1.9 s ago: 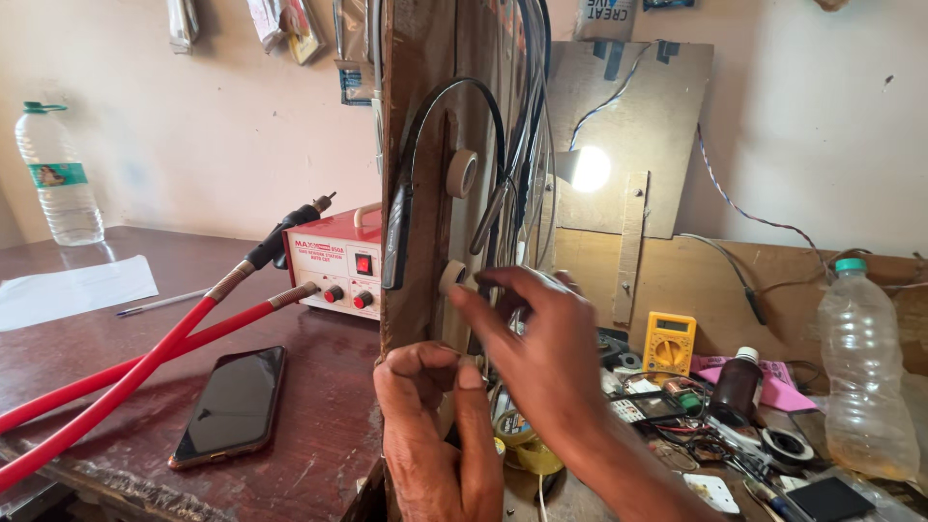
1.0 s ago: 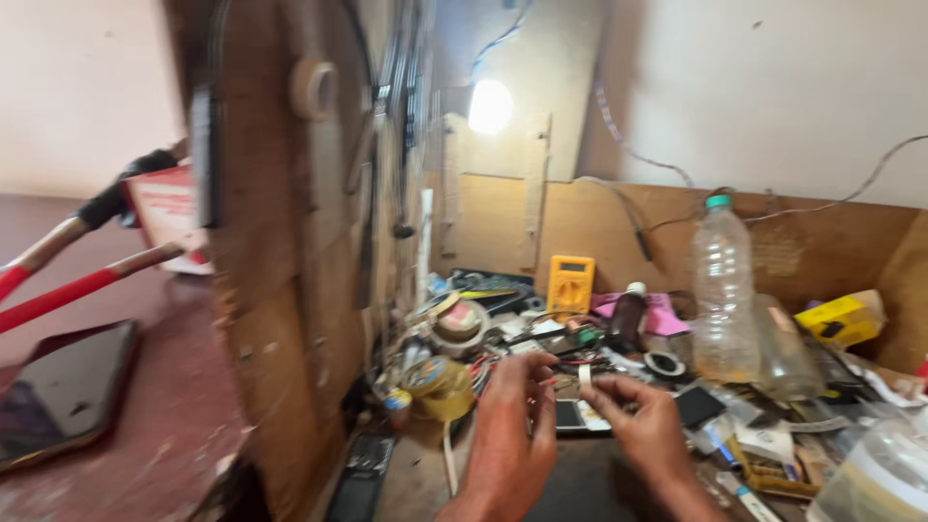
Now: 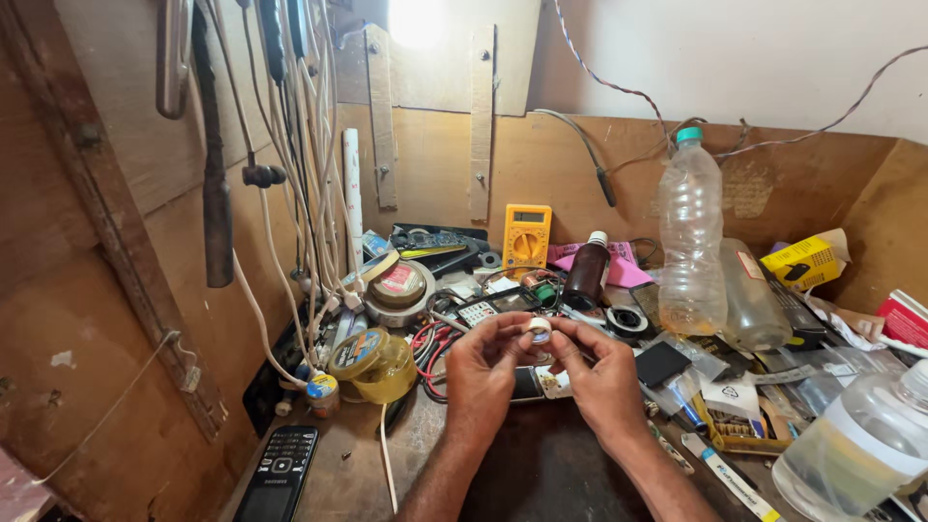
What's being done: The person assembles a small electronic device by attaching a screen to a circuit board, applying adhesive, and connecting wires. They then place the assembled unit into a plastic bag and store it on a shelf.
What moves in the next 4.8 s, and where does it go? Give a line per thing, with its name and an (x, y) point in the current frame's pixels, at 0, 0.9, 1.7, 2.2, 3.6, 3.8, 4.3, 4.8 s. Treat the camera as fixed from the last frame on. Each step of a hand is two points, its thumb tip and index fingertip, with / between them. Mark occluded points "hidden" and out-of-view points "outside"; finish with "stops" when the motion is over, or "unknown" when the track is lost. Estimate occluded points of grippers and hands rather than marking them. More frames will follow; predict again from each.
small white tape roll: (538, 332) (539, 345) (529, 347) (526, 350) (541, 352) (545, 359) (542, 349) (534, 350)
left hand: (527, 336)/(531, 318) (527, 357)/(523, 312) (523, 350)/(529, 326) (523, 346)/(533, 349) (533, 357)/(532, 345) (532, 358)/(531, 347) (522, 343)/(538, 344) (518, 343)/(536, 338)
right hand: (553, 338)/(547, 322) (550, 354)/(544, 339) (542, 359)/(536, 348) (541, 362)/(532, 350) (548, 359)/(548, 342) stops

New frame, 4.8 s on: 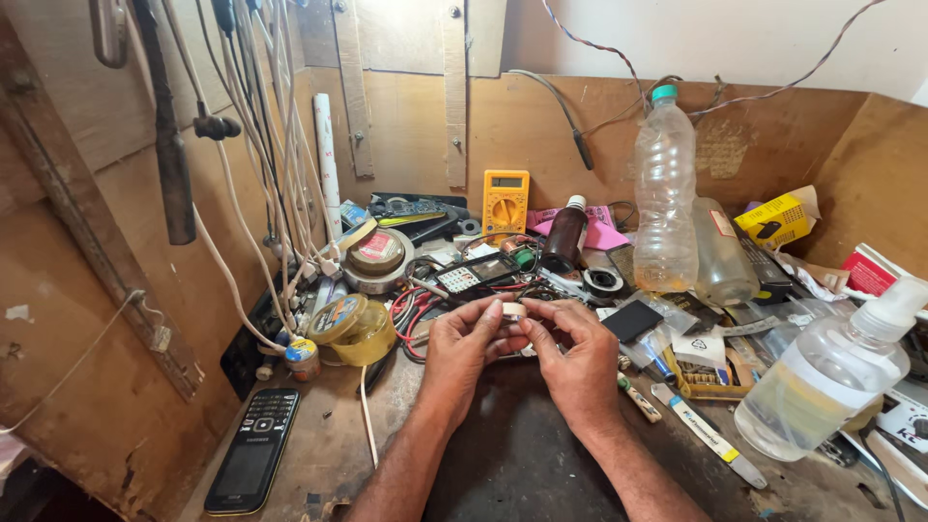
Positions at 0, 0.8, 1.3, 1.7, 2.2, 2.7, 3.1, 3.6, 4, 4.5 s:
left hand: (497, 305)/(515, 301) (506, 311)/(515, 299) (508, 312)/(518, 301) (486, 296)/(513, 304) (495, 302)/(517, 303) (509, 311)/(515, 303) (513, 315)/(517, 307) stops

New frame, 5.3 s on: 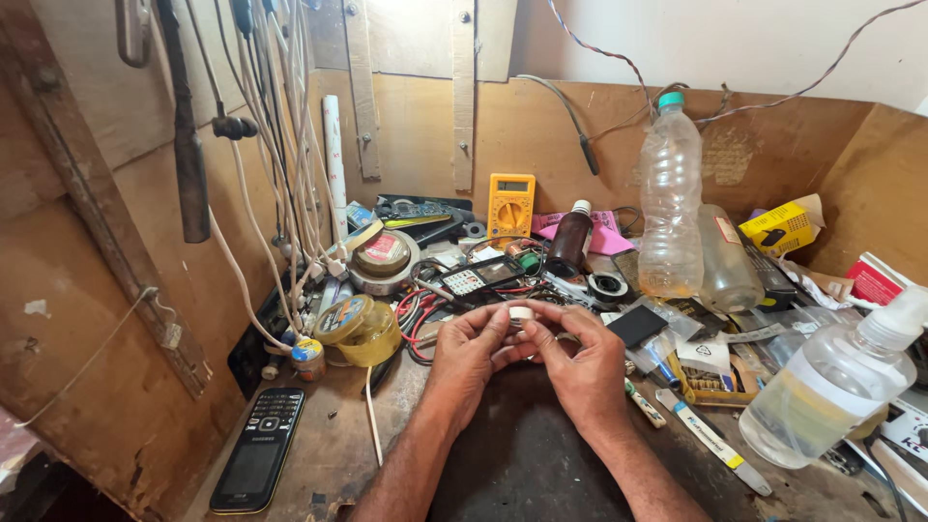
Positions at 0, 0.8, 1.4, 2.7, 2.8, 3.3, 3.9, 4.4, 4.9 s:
left hand: (505, 311)/(525, 311) (519, 322)/(515, 289) (528, 333)/(523, 305) (528, 331)/(525, 309) (526, 332)/(526, 311) (520, 325)/(523, 306) (519, 328)/(518, 309) (523, 327)/(522, 305) (527, 336)/(525, 313)
right hand: (530, 325)/(528, 304) (535, 320)/(536, 307) (541, 321)/(541, 318) (545, 322)/(547, 324) (546, 324)/(548, 326) (544, 317)/(543, 319) (540, 325)/(541, 325) (537, 324)/(539, 320) (543, 327)/(548, 330)

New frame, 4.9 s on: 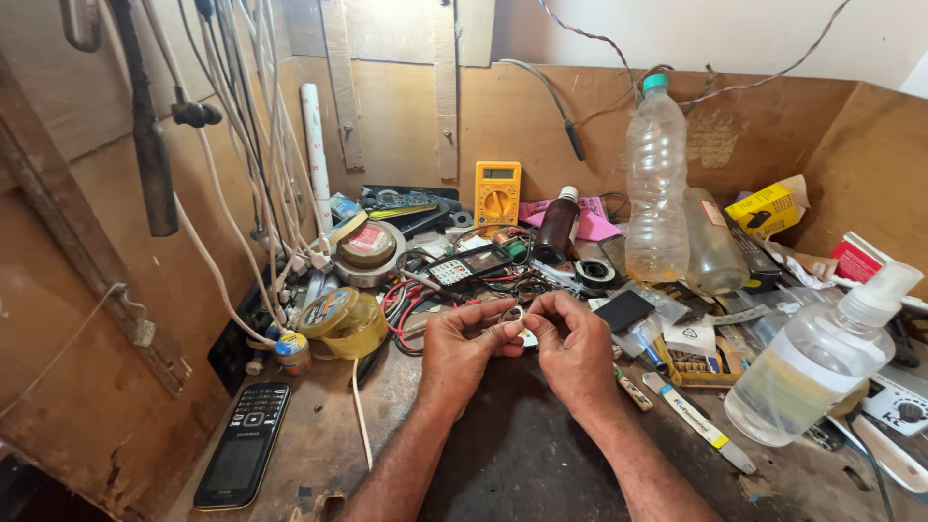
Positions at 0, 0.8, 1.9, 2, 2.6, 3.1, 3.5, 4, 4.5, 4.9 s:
left hand: (515, 324)/(513, 301) (518, 318)/(517, 307) (517, 313)/(510, 308) (516, 311)/(507, 306) (510, 312)/(514, 313) (513, 313)/(508, 318) stops
right hand: (531, 314)/(536, 317) (532, 312)/(538, 317) (532, 309)/(539, 315) (533, 308)/(538, 314) (519, 312)/(520, 303) (529, 307)/(533, 302) (520, 316)/(529, 311) (523, 326)/(526, 316) (523, 320)/(531, 324) (521, 318)/(533, 322)

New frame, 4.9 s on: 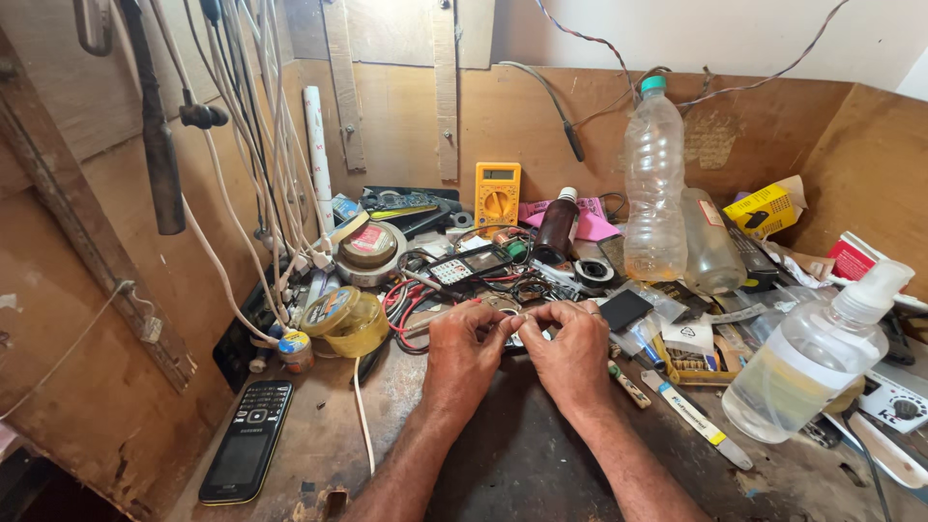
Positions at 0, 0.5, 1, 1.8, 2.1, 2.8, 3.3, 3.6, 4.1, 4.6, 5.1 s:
small white tape roll: (509, 312) (506, 306) (489, 294) (510, 305) (415, 296) (145, 278) (146, 285) stops
small strip of tape: hidden (552, 303) (528, 295) (540, 266) (448, 230) (339, 222) (242, 214) (321, 233) (540, 264) (525, 300) (556, 297)
left hand: (518, 320)/(505, 321) (509, 314)/(502, 317) (488, 289)/(497, 306) (464, 284)/(499, 307) (480, 291)/(499, 300) (488, 283)/(513, 309) (488, 283)/(513, 309) (494, 283)/(511, 302) (493, 300)/(498, 309) (477, 299)/(476, 291) (487, 303)/(483, 293)
right hand: (521, 318)/(533, 322) (548, 302)/(556, 304) (547, 299)/(531, 296) (512, 311)/(546, 257) (430, 315)/(462, 241) (153, 294)/(232, 206) (149, 304)/(246, 215) (327, 280)/(350, 240) (530, 288)/(538, 256) (526, 362)/(538, 296) (518, 350)/(561, 296)

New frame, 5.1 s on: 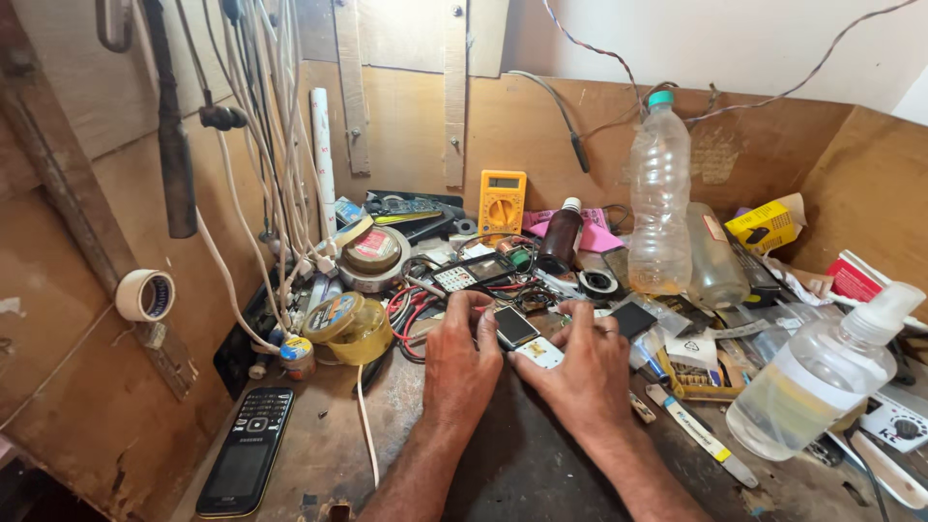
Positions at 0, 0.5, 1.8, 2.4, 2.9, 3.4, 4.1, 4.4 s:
small strip of tape: (557, 307) (556, 305) (534, 297) (532, 332) (521, 335) stops
left hand: (488, 312)/(485, 302) (482, 323)/(479, 301) (488, 334)/(474, 296) (487, 322)/(484, 295) (501, 329)/(501, 304) (514, 337)/(511, 306) (507, 331)/(494, 302) (507, 329)/(491, 301)
right hand: (518, 360)/(562, 307) (515, 362)/(562, 300) (508, 357)/(543, 297) (538, 329)/(540, 338) (531, 332)/(534, 345) (530, 335)/(531, 342) (533, 330)/(529, 329) (535, 331)/(535, 335)

